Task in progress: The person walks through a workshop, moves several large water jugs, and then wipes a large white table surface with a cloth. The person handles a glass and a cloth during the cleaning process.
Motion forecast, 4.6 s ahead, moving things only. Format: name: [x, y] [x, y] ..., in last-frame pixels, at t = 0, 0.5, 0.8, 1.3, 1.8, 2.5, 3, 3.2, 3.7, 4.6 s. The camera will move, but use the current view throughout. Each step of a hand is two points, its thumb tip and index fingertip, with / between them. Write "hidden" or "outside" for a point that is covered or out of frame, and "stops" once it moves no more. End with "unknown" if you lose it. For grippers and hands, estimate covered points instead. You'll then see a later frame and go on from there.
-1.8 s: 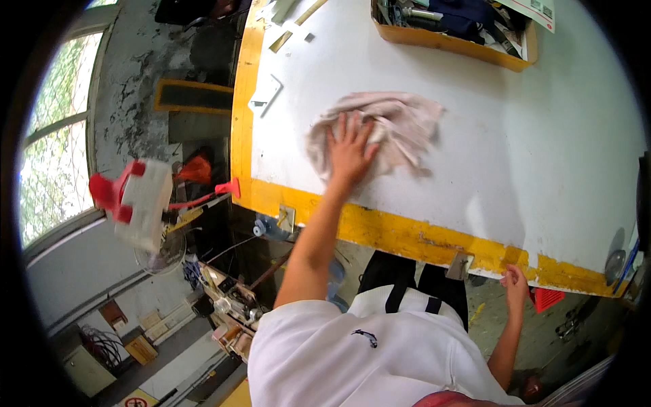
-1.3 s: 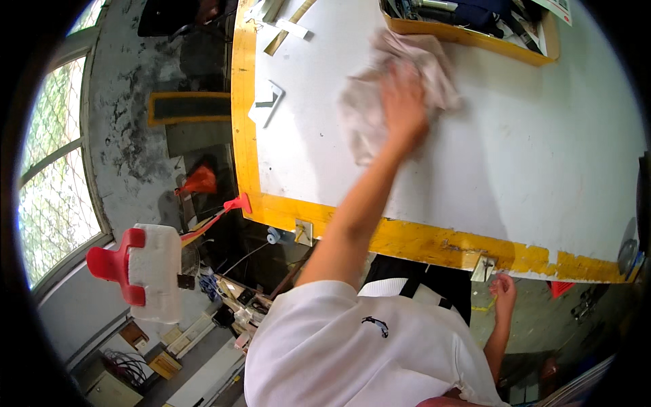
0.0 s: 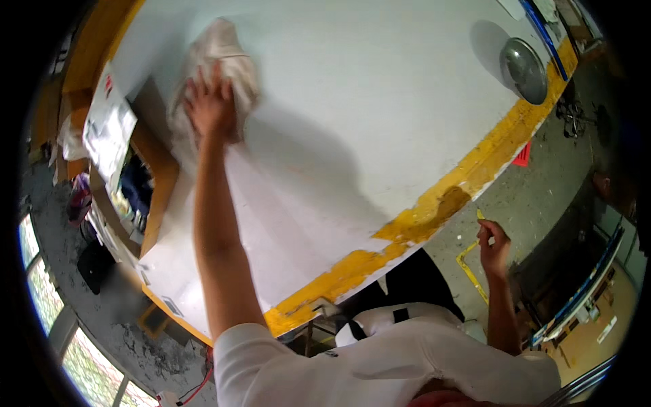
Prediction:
pale pink cloth: [214, 90] [439, 119] [257, 154] [262, 241] [188, 282] [255, 256] [300, 254] [279, 270] [258, 238] [180, 274]
left hand: [231, 80]/[217, 62] [481, 142]/[487, 116] [276, 147]/[258, 125] [278, 244]/[261, 226] [193, 279]/[180, 275] [278, 245]/[260, 236] [262, 245]/[274, 215] [248, 285]/[248, 267] [281, 336]/[263, 332] [283, 363]/[274, 359]
right hand: [484, 229]/[482, 221] [479, 234]/[475, 228] [469, 229]/[463, 222] [397, 230]/[390, 221] [317, 272]/[312, 268] [349, 263]/[342, 259] [387, 244]/[378, 239] [342, 267]/[328, 259] [261, 258]/[236, 245] [186, 288]/[174, 285]

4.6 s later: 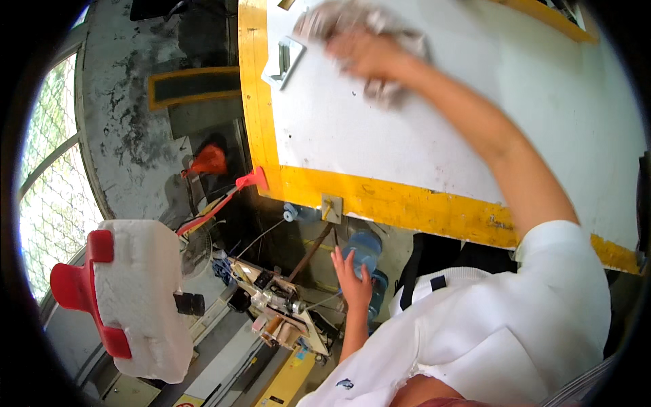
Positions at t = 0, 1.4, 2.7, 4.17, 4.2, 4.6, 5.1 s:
pale pink cloth: [364, 46] [618, 186] [398, 81] [598, 67] [597, 63] hidden hidden
left hand: [363, 266]/[355, 253] [446, 234]/[447, 214] [370, 260]/[368, 253] [537, 182]/[538, 134] [538, 178]/[539, 126] [547, 186]/[542, 127] unknown
right hand: [346, 67]/[329, 47] [605, 179]/[616, 165] [377, 126]/[365, 98] [591, 71]/[590, 50] [591, 70]/[587, 48] unknown

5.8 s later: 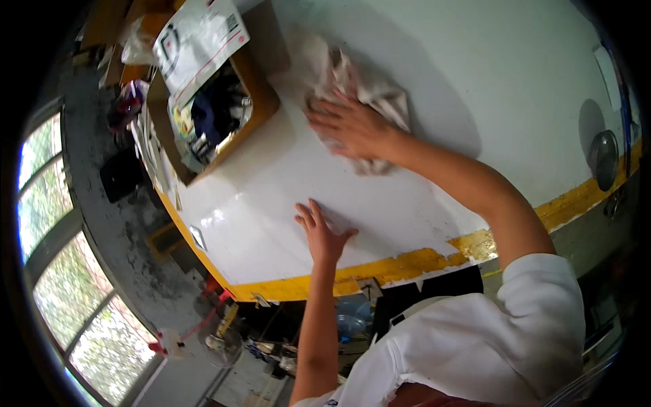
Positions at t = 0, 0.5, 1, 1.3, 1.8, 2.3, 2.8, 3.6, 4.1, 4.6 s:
pale pink cloth: [351, 100] [546, 143] [302, 173] [262, 237] [282, 252] [452, 218] [465, 325] [549, 284] [586, 248] hidden
left hand: [354, 233]/[309, 202] [332, 252]/[312, 241] [358, 335]/[348, 331] [401, 341]/[399, 338] [361, 343]/[359, 339] [357, 324]/[356, 320] [375, 319]/[372, 312] unknown
right hand: [333, 147]/[312, 121] [515, 135]/[527, 113] [294, 193]/[275, 177] [262, 256]/[246, 245] [292, 271]/[275, 263] [428, 227]/[435, 200] [514, 322]/[496, 313] [572, 278]/[566, 272] [608, 249]/[603, 243] unknown

